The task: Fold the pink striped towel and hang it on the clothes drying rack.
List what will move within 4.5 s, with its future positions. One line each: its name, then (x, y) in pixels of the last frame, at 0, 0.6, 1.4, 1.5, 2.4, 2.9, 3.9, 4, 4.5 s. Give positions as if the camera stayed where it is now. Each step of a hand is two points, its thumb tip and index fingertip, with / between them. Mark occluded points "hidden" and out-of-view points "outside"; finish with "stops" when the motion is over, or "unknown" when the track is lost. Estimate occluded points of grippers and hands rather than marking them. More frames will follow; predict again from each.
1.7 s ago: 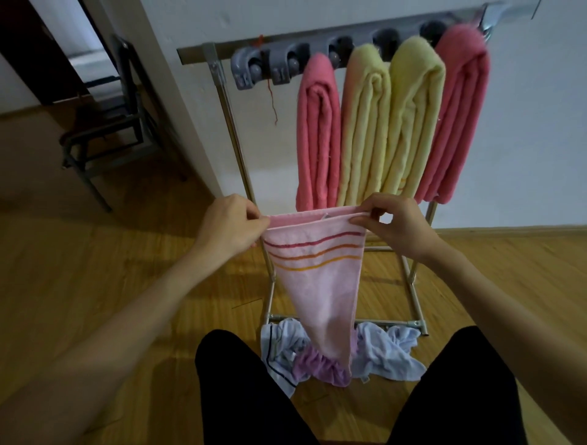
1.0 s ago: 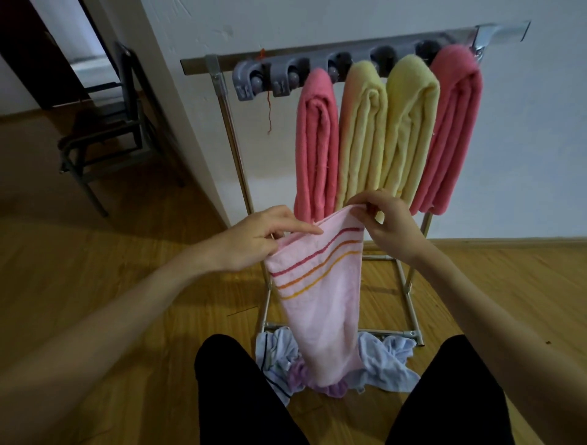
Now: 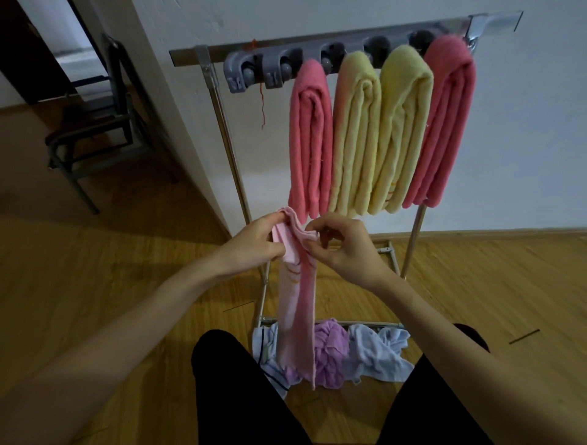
pink striped towel: (296, 294) (308, 300) (303, 308) (308, 308) (308, 293) (310, 263) (291, 269) (295, 262) (303, 225)
left hand: (289, 248)/(308, 221) (291, 254)/(305, 237) (282, 250)/(278, 220) (289, 250)/(285, 217) (297, 297)/(294, 268) (302, 268)/(302, 272) (312, 232)/(300, 249) (305, 233)/(291, 248) (270, 214)/(286, 194)
right hand: (304, 241)/(306, 231) (296, 255)/(293, 244) (313, 247)/(301, 238) (314, 242)/(304, 237) (312, 222)/(307, 223) (378, 189)/(381, 200) (311, 265)/(317, 242) (316, 252)/(325, 235) (358, 209)/(344, 221)

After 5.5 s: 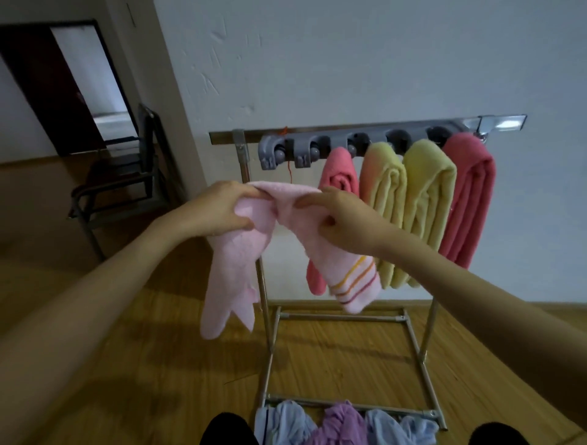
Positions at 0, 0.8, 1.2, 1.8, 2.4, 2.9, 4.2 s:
pink striped towel: (289, 206) (295, 172) (290, 133) (291, 166) (291, 211) stops
left hand: (259, 225)/(274, 192) (265, 165)/(283, 130) (278, 173)/(289, 141) (279, 190)/(294, 159) (292, 211)/(270, 185) (279, 201)/(274, 206) (265, 259)/(260, 255)
right hand: (327, 219)/(294, 198) (316, 154)/(315, 145) (317, 170)/(316, 159) (318, 203)/(307, 176) (323, 212)/(309, 184) (312, 227)/(299, 196) (297, 244)/(304, 243)

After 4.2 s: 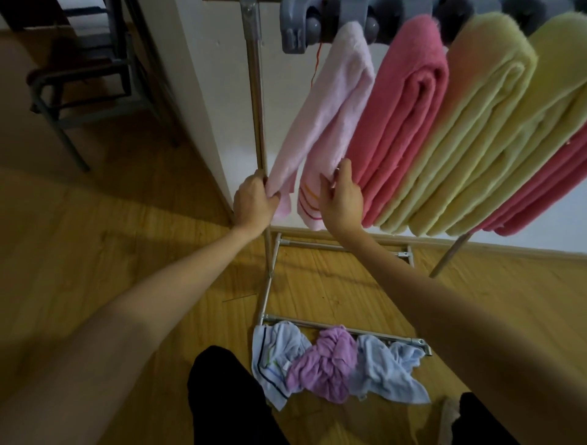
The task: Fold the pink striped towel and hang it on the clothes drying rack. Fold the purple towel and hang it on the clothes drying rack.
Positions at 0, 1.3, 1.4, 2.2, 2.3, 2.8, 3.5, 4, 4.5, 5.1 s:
pink striped towel: (326, 124) (356, 140) stops
purple towel: (326, 364) (326, 364) (326, 364) (326, 364) (326, 364) (335, 352) (346, 356) (373, 379) (374, 412) (347, 384)
left hand: (277, 190)/(270, 183) (309, 261)/(308, 233) (307, 281)/(304, 257) (322, 368)/(322, 373) (327, 362)/(327, 366) (337, 349)/(336, 353) (343, 348)/(344, 350) (356, 331)/(357, 328) (365, 432)/(366, 394) (298, 324)/(305, 332)
right hand: (324, 175)/(333, 174) (353, 239)/(356, 237) (364, 261)/(366, 257) (357, 377)/(357, 362) (355, 376)/(355, 355) (357, 367)/(353, 345) (368, 359)/(369, 360) (405, 351)/(397, 337) (405, 328)/(390, 324) (402, 320)/(392, 313)

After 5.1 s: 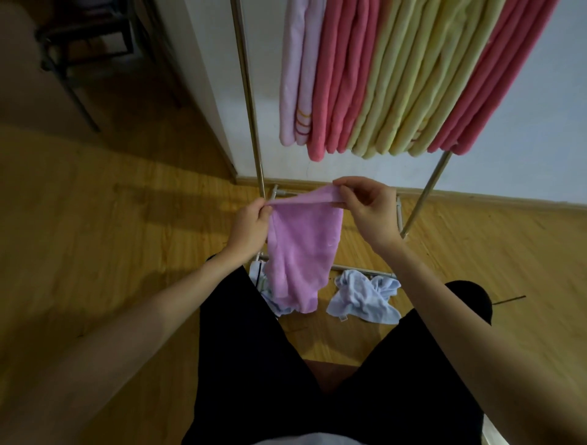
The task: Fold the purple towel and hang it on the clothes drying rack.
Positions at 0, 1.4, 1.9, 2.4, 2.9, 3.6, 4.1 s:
purple towel: (303, 248) (295, 225) (290, 219) (297, 212) (308, 211) (312, 202) (328, 194)
left hand: (267, 206)/(274, 214) (267, 128)/(278, 132) (270, 119)/(286, 122) (262, 114)/(268, 119) (268, 109)/(259, 122) (269, 95)/(278, 103) (290, 134)/(330, 130)
right hand: (342, 190)/(334, 184) (326, 190)/(326, 192) (297, 200)/(325, 186) (339, 163)/(344, 162) (355, 141)/(355, 140) (372, 108)/(371, 88) (369, 83)/(362, 81)

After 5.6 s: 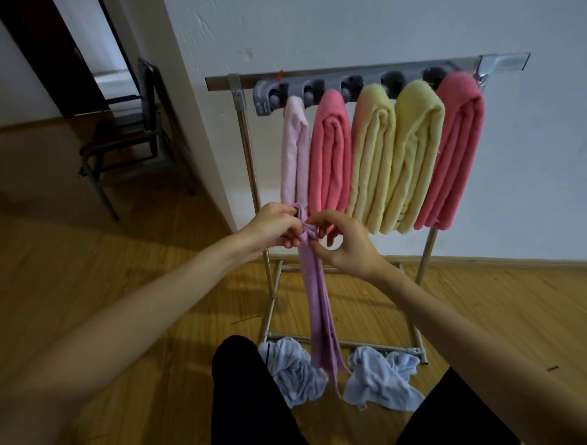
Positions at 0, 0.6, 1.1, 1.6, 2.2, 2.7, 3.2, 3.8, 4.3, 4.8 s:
purple towel: (318, 294) (311, 298) (317, 290) (315, 288) (313, 271) (292, 215) (289, 227) (302, 190) (304, 183) (289, 134)
left hand: (299, 233)/(307, 232) (288, 218)/(282, 193) (304, 213)/(302, 208) (306, 259)/(302, 236) (297, 281)/(297, 276) (292, 190)/(286, 195) (302, 180)/(303, 181) (280, 189)/(278, 191) (263, 178)/(276, 184) (253, 143)/(270, 113)
right hand: (311, 240)/(307, 223) (322, 226)/(313, 211) (333, 218)/(318, 204) (321, 207)/(319, 206) (372, 192)/(367, 192) (371, 252)/(369, 234) (300, 210)/(300, 198) (345, 155)/(348, 164) (360, 166)/(335, 183) (329, 150)/(299, 147)

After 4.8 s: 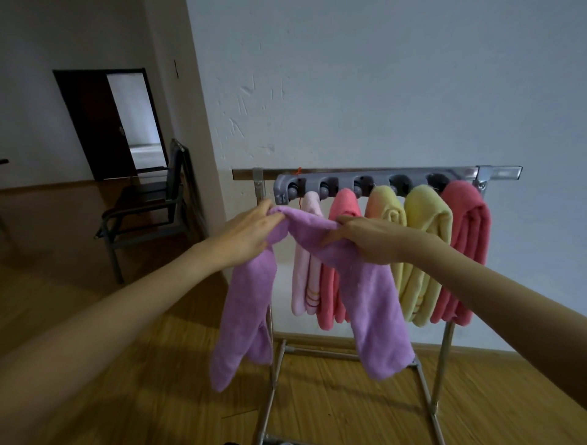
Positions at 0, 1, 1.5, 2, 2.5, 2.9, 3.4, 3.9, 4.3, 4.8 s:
pink striped towel: (306, 261) (306, 261) (306, 261) (306, 261) (306, 261) (306, 261) (280, 254) (290, 257) (277, 237) (284, 242)
purple towel: (307, 231) (308, 177) (311, 195) (309, 202) (313, 206) (328, 236) (312, 241) (315, 240) (292, 252) (297, 251)
left hand: (273, 237)/(291, 211) (282, 204)/(300, 169) (289, 218)/(302, 192) (280, 230)/(290, 209) (302, 240)/(299, 231) (323, 260)/(313, 254) (272, 244)/(275, 233) (281, 251)/(282, 245) (271, 254)/(268, 236) (302, 286)/(279, 268)
right hand: (345, 249)/(316, 244) (325, 194)/(326, 189) (332, 226)/(330, 229) (333, 236)/(328, 230) (330, 250)/(320, 236) (337, 257)/(329, 246) (309, 264)/(301, 246) (312, 268)/(307, 251) (297, 263)/(291, 243) (304, 264)/(293, 240)

